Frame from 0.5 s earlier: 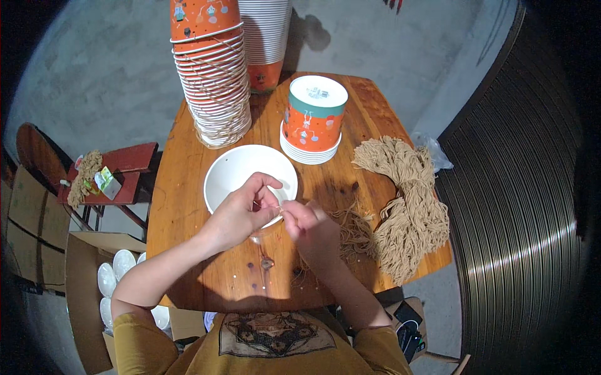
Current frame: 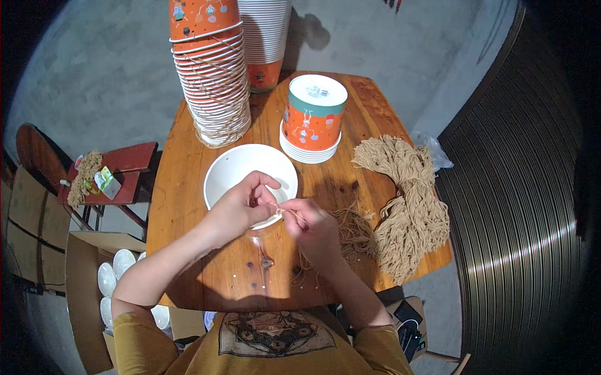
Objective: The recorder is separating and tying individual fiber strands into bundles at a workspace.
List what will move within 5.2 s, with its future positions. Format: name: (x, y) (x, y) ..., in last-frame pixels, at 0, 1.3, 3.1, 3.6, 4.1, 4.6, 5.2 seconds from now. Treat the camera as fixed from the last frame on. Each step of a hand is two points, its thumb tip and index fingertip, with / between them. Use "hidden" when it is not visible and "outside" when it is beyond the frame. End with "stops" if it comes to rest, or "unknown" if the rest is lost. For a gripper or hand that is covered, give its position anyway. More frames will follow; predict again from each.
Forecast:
paper tub with white interior: (250, 184) (251, 183) (250, 182) (250, 182) (248, 179) (262, 195) (261, 192)
tan twine strand: (285, 211) (283, 207) (285, 212) (283, 210) (288, 221) (262, 217) (249, 202)
left hand: (274, 209)/(276, 189) (276, 213)/(279, 196) (275, 208)/(271, 206) (277, 207)/(272, 205) (270, 210)/(262, 202) (238, 234)/(237, 228) (248, 208)/(242, 211)
right hand: (287, 213)/(286, 205) (287, 209)/(289, 205) (295, 216)/(298, 211) (283, 215)/(290, 205) (290, 223)/(295, 218) (272, 203)/(274, 199) (258, 198)/(261, 195)

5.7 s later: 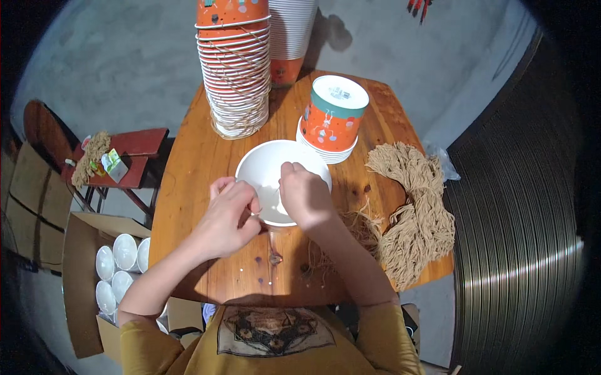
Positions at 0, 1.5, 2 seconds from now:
paper tub with white interior: (283, 183) (255, 181) (255, 181)
tan twine strand: (272, 190) (306, 195) (306, 192)
left hand: (252, 218)/(251, 212) (295, 207)/(293, 185) (283, 202)/(281, 201)
right hand: (282, 179)/(288, 178) (312, 200)/(314, 194) (327, 190)/(331, 184)

